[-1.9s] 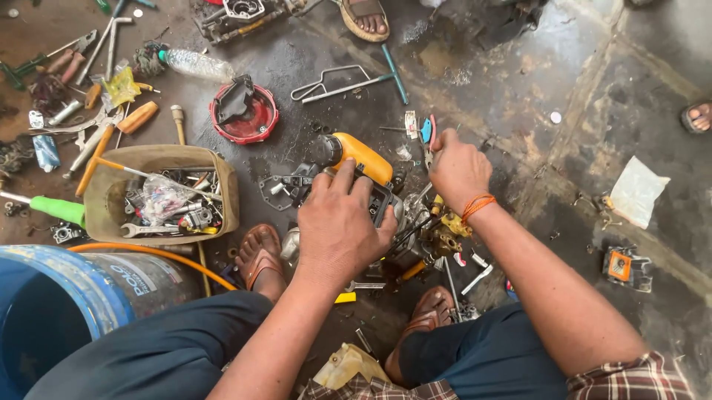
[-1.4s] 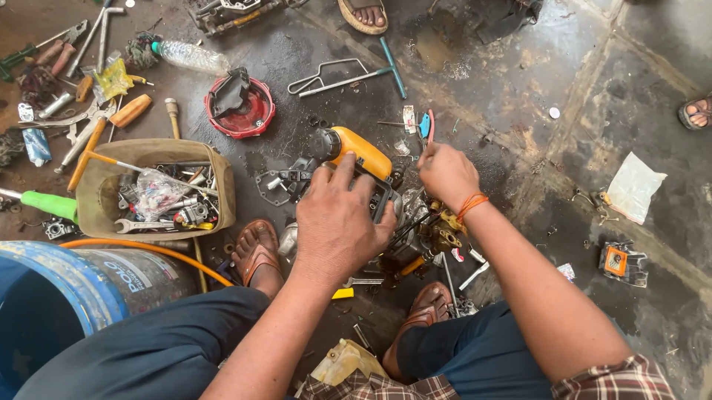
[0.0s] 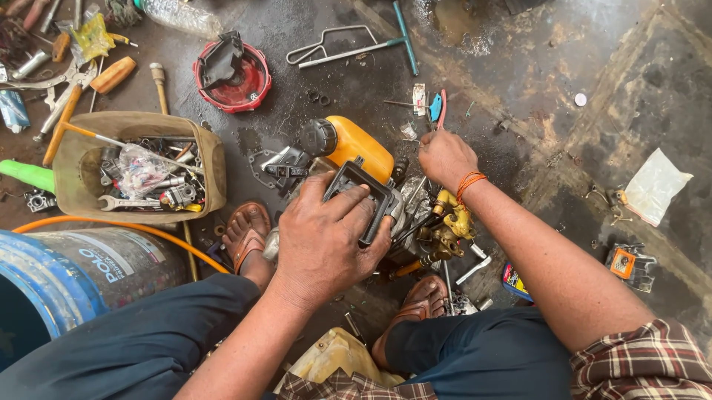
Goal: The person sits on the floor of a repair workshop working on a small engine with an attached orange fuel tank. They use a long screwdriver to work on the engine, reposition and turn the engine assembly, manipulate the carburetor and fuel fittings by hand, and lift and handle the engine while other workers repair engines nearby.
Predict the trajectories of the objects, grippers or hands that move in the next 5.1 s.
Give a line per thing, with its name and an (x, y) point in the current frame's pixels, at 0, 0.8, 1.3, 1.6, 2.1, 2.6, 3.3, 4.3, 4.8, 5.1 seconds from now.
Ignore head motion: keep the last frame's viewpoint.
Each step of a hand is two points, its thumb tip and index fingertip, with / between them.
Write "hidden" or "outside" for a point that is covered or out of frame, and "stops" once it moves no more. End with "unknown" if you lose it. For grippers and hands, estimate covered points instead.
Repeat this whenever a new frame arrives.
small engine with orange fuel tank and pump: (384, 209) (373, 232) (370, 224) (375, 224) (368, 222) (370, 223) (370, 220) (389, 227) (384, 217) (390, 229)
small open-end wrench: (417, 191) hidden hidden hidden hidden hidden hidden (491, 211) hidden hidden
left hand: (383, 222)/(368, 200) (381, 224)/(360, 214) (384, 220)/(359, 215) (385, 220)/(362, 211) (384, 219)/(359, 212) (382, 220)/(360, 213) (381, 220)/(362, 208) (358, 247)/(339, 150) (360, 235)/(331, 161) (358, 228)/(314, 165)
right hand: (426, 149)/(421, 146) (444, 150)/(440, 152) (438, 163)/(436, 164) (435, 156)/(435, 157) (423, 182)/(417, 186) (417, 158)/(415, 159) (425, 151)/(416, 157) (491, 206)/(481, 208) unknown

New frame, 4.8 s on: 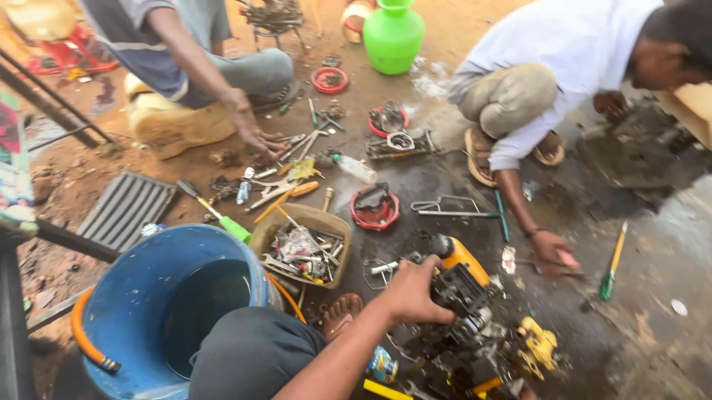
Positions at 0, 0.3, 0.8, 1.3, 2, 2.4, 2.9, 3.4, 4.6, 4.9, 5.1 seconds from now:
small engine with orange fuel tank and pump: (473, 317) (478, 320) (437, 332) (451, 318) (437, 310) (442, 304) (445, 312) (429, 295) (452, 309) (426, 305) (420, 312)
long steel-shaft screwdriver: outside outside outside outside outside (540, 362) (551, 292) hidden (371, 149) hidden hidden
small open-end wrench: hidden hidden hidden (598, 329) hidden hidden (610, 333) (420, 109) hidden hidden hidden
left hand: (452, 322)/(442, 267) (456, 307)/(434, 262) (411, 277)/(400, 275) (427, 262)/(417, 269) (411, 249)/(365, 256) (417, 249)/(371, 236) (456, 285)/(422, 258) (462, 303)/(431, 270) (469, 304)/(429, 263) (458, 241)/(427, 238) (447, 261)/(429, 249)

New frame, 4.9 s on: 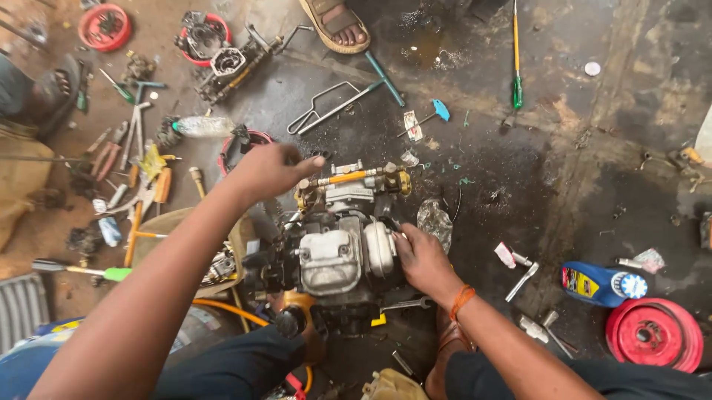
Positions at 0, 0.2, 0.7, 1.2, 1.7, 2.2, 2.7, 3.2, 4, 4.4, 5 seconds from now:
small engine with orange fuel tank and pump: (339, 247) (343, 249) (343, 254) (349, 265) (344, 266) (354, 251) (350, 254) (354, 256) (356, 250) (366, 251) (359, 246)
small open-end wrench: hidden hidden hidden hidden (433, 210) (415, 165) hidden hidden hidden hidden (405, 179)
left hand: (323, 165)/(299, 175) (342, 177)/(325, 167) (332, 188)/(314, 189) (339, 239)/(307, 173) (337, 250)/(299, 181) (319, 255)/(289, 188) (314, 246)/(277, 189) (327, 246)/(297, 187) (323, 237)/(308, 158) (336, 239)/(320, 157) (328, 232)/(312, 158)
right hand: (397, 235)/(401, 239) (403, 237)/(404, 234) (404, 238)/(407, 243) (412, 252)/(413, 238) (429, 213)/(423, 204) (408, 164)/(403, 153) (354, 156)/(345, 157) (352, 150)/(336, 153) (371, 155)/(365, 153) (359, 148)/(349, 150) (386, 186)/(381, 176)

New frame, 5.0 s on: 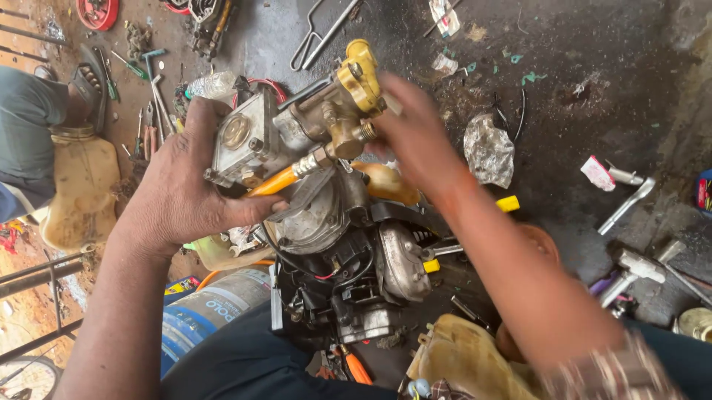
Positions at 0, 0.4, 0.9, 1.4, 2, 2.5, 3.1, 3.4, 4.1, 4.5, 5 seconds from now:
small engine with orange fuel tank and pump: (325, 211) (327, 215) (325, 215) (327, 223) (333, 216) (333, 218) (329, 216) (331, 217) (325, 228) (318, 234) (330, 217)
small open-end wrench: (389, 103) (396, 81) hidden hidden (396, 88) (405, 88) (418, 88) (413, 94) (405, 106) (322, 95) (358, 107)
left hand: (280, 203)/(228, 115) (283, 204)/(232, 113) (286, 209)/(232, 114) (286, 207)/(235, 117) (292, 202)/(241, 114) (292, 206)/(240, 114) (290, 201)/(237, 115) (294, 207)/(242, 115) (297, 208)/(233, 117) (293, 219)/(239, 119) (295, 208)/(242, 116)
right hand: (365, 121)/(357, 109) (373, 81)/(377, 62) (347, 101)/(334, 91) (313, 109)/(295, 97) (372, 106)/(371, 72) (342, 85)/(323, 95) (398, 81)/(402, 75) (348, 90)/(333, 92) (385, 110)/(391, 92) (317, 109)/(313, 105) (309, 130)/(299, 115)

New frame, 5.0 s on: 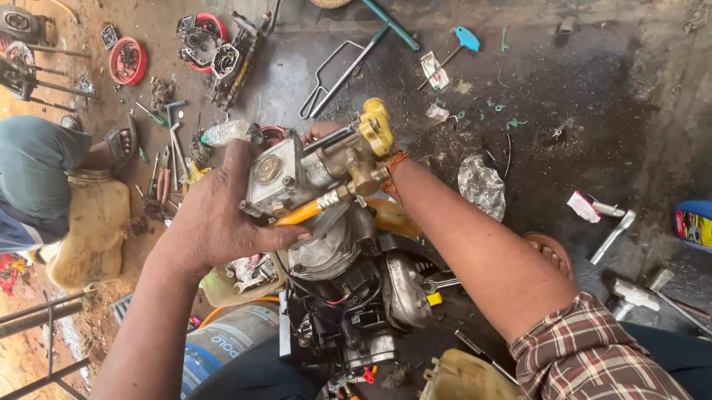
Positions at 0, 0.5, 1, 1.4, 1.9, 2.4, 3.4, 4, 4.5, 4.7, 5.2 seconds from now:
small open-end wrench: (360, 141) (413, 159) (411, 168) (410, 174) hidden hidden hidden (398, 191) (401, 171) (402, 164) (404, 148)
left hand: (303, 236)/(255, 154) (303, 236)/(252, 153) (304, 232)/(250, 154) (302, 233)/(250, 140) (302, 240)/(250, 151) (301, 235)/(250, 157) (305, 242)/(256, 158) (301, 231)/(247, 140) (306, 236)/(255, 152) stops
right hand: (314, 161)/(305, 147) (401, 151)/(407, 141) (356, 126)/(339, 128) (407, 164)/(409, 158) (339, 140)/(326, 134) (339, 150)/(334, 138) (331, 159)/(313, 150) (386, 189)/(394, 179) (349, 143)/(341, 134) (341, 153)/(333, 139) (396, 146)/(401, 132)

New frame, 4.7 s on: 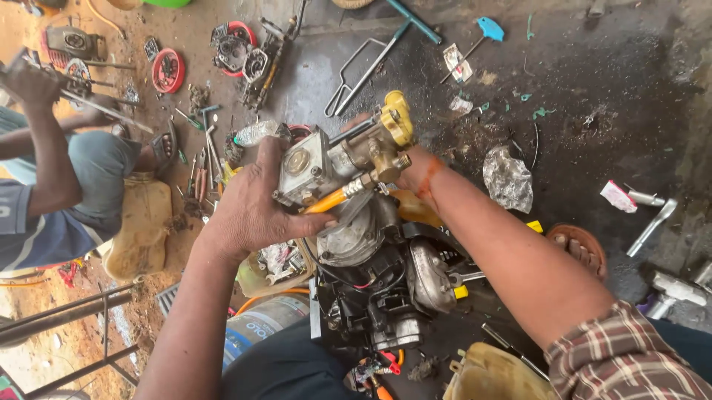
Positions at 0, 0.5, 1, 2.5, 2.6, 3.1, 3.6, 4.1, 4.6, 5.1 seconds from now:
small open-end wrench: (422, 157) (424, 141) hidden hidden (408, 167) (409, 161) (411, 155) (413, 149) hidden hidden
left hand: (331, 223)/(285, 148) (329, 220)/(285, 145) (333, 224)/(287, 147) (322, 219)/(279, 142) (321, 220)/(270, 131) (322, 227)/(277, 152) stops
right hand: (363, 149)/(355, 136) (416, 140)/(421, 127) (367, 121)/(354, 129) (392, 150)/(386, 130) (402, 171)/(400, 156) (377, 143)/(376, 116) (348, 121)/(338, 135) (393, 168)/(387, 151) (374, 150)/(373, 128) (385, 167)/(383, 138)

